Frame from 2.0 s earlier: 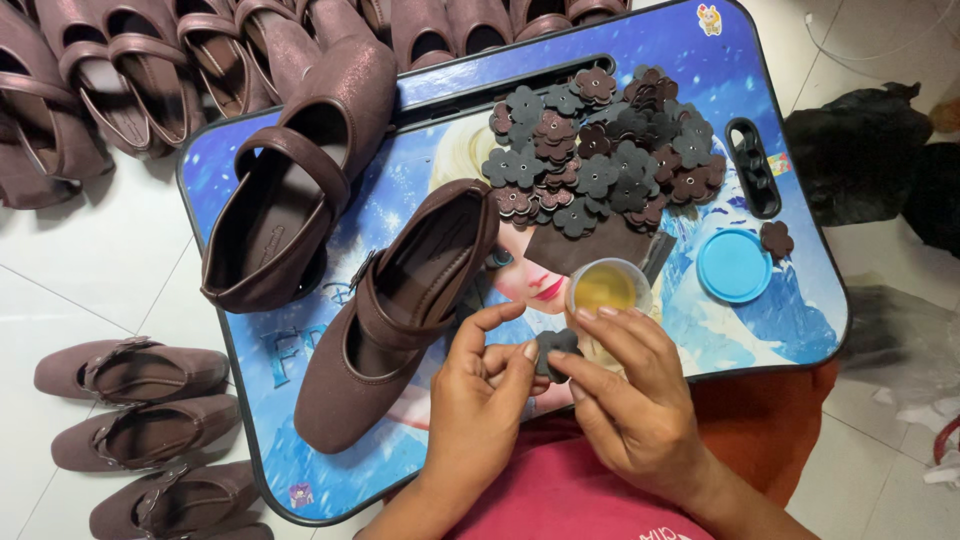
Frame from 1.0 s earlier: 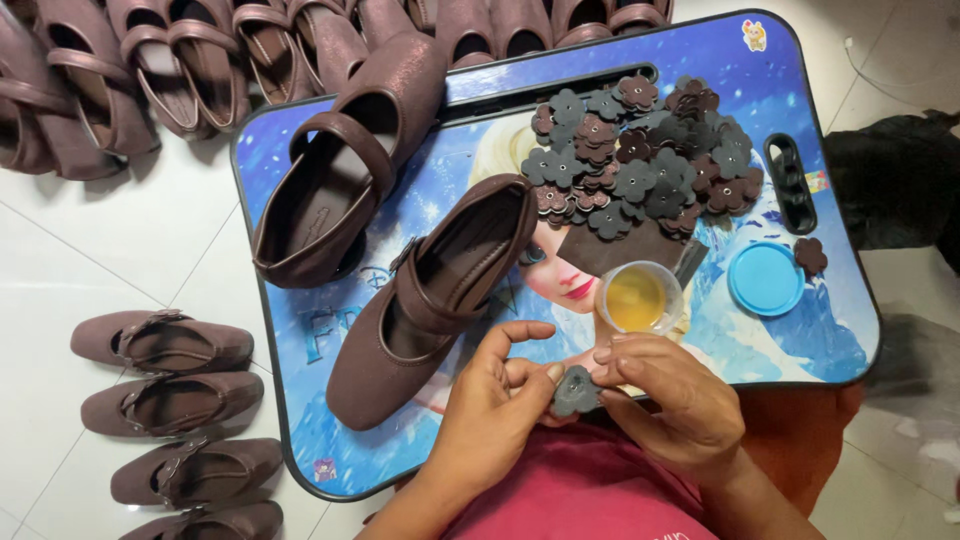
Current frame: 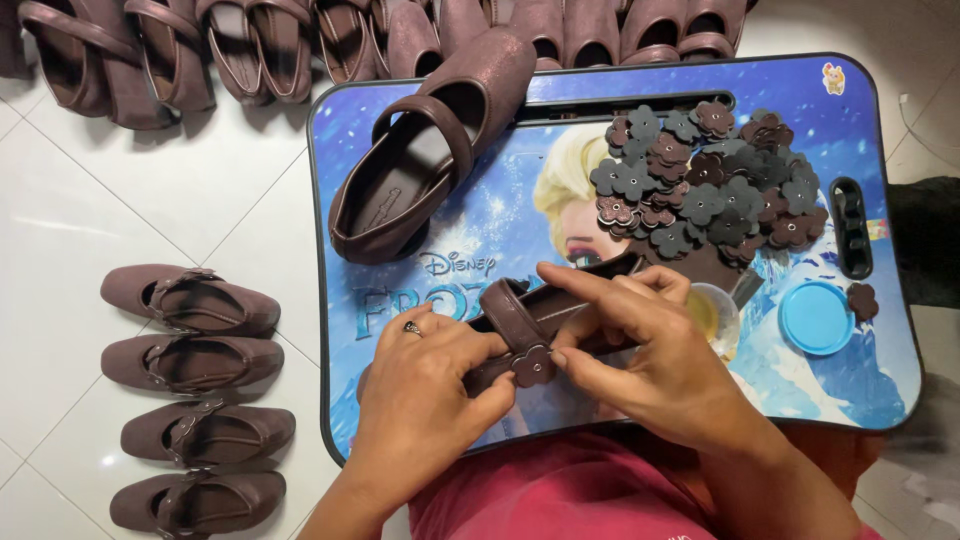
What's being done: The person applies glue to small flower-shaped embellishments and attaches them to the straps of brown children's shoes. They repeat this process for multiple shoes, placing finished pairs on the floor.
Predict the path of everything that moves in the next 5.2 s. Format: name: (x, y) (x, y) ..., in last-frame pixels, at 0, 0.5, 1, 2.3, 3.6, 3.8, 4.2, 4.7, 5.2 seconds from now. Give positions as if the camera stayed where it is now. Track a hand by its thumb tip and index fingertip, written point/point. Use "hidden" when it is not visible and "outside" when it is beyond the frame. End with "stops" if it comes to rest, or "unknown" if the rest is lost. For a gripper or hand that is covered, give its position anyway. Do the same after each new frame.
brown strap shoe: (502, 333) (487, 329) (488, 331) (501, 363) (503, 368) (484, 327) (488, 311) stops
brown flower embellishment with grey back: (533, 364) (522, 349) (518, 346) hidden hidden hidden hidden hidden hidden
brown flower embellishment with grey back: hidden hidden hidden hidden hidden hidden hidden (834, 256) (660, 354)
left hand: (509, 380)/(503, 358) (517, 393)/(487, 346) (511, 361)/(486, 350) (516, 423)/(491, 407) (532, 423)/(531, 394) (526, 380)/(521, 346) (539, 372)/(458, 326) (715, 402)/(735, 369) (645, 357)/(643, 339)
right hand: (563, 364)/(546, 277) (551, 343)/(531, 260) (544, 345)/(526, 266) (533, 421)/(516, 316) (781, 275)/(899, 195) (777, 223)/(889, 140) (800, 205)/(905, 137) (850, 278)/outside (707, 371)/(741, 317)

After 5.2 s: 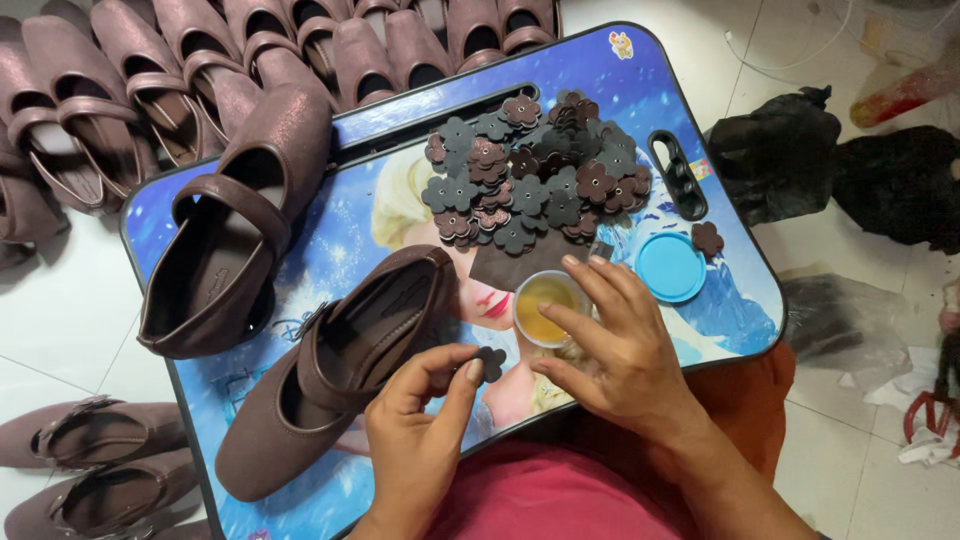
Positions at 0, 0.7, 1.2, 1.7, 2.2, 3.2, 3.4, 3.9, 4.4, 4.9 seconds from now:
brown strap shoe: (338, 372) (338, 372) (338, 372) (338, 372) (338, 372) (338, 372) (338, 372) (328, 370) (312, 375) (301, 374)
brown flower embellishment with grey back: hidden hidden hidden hidden hidden hidden (370, 396) (354, 395) (336, 393) (322, 385)
brown flower embellishment with grey back: (489, 361) (484, 365) (497, 374) (499, 386) (496, 392) (474, 437) (448, 437) (299, 414) (269, 396) (260, 369)
left hand: (474, 369)/(471, 352) (470, 381)/(468, 349) (474, 382)/(477, 349) (470, 391)/(463, 338) (472, 393)/(463, 341) (452, 421)/(464, 370) (424, 450)/(438, 413) (243, 401)/(262, 346) (229, 376)/(251, 318) (238, 381)/(223, 298)
right hand: (540, 364)/(549, 304) (541, 390)/(561, 337) (556, 427)/(540, 399) (524, 417)/(495, 393) (530, 418)/(495, 394) (497, 421)/(501, 375) (469, 433)/(466, 371) (324, 404)/(282, 326) (289, 374)/(222, 318) (263, 352)/(199, 300)

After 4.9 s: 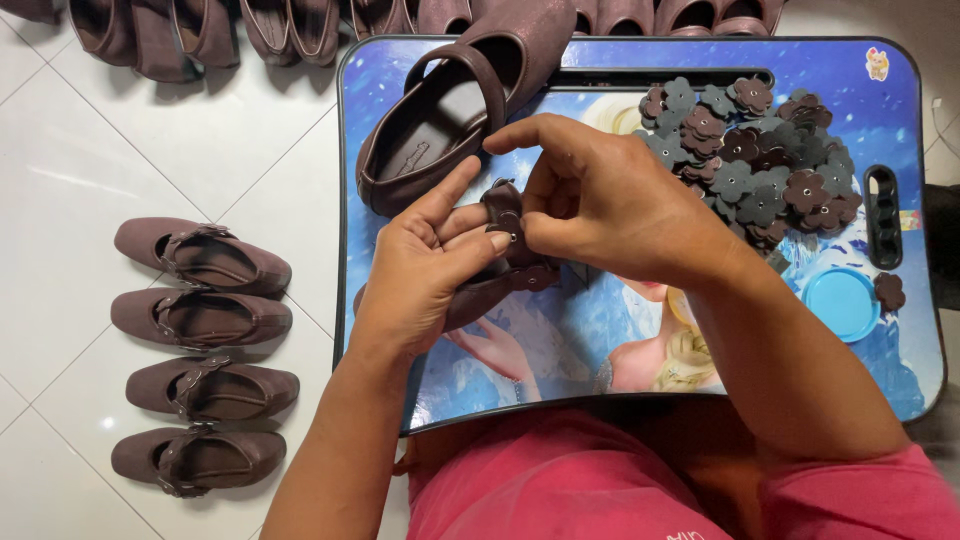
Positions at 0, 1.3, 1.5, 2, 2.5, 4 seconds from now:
brown strap shoe: (487, 262) (507, 269) (505, 270) (506, 267) (511, 263) (503, 275)
brown flower embellishment with grey back: (531, 276) (545, 306) (542, 314) (549, 306) (561, 305) hidden
brown flower embellishment with grey back: (507, 235) (524, 289) (527, 290) (525, 279) (527, 285) (517, 300)
left hand: (493, 237)/(475, 160) (520, 307)/(490, 221) (527, 302)/(498, 221) (532, 290)/(501, 216) (543, 305)/(506, 215) (527, 330)/(412, 213)
right hand: (527, 220)/(494, 147) (623, 310)/(636, 221) (774, 291)/(821, 235) (607, 351)/(646, 268) (577, 314)/(615, 243) (891, 224)/outside

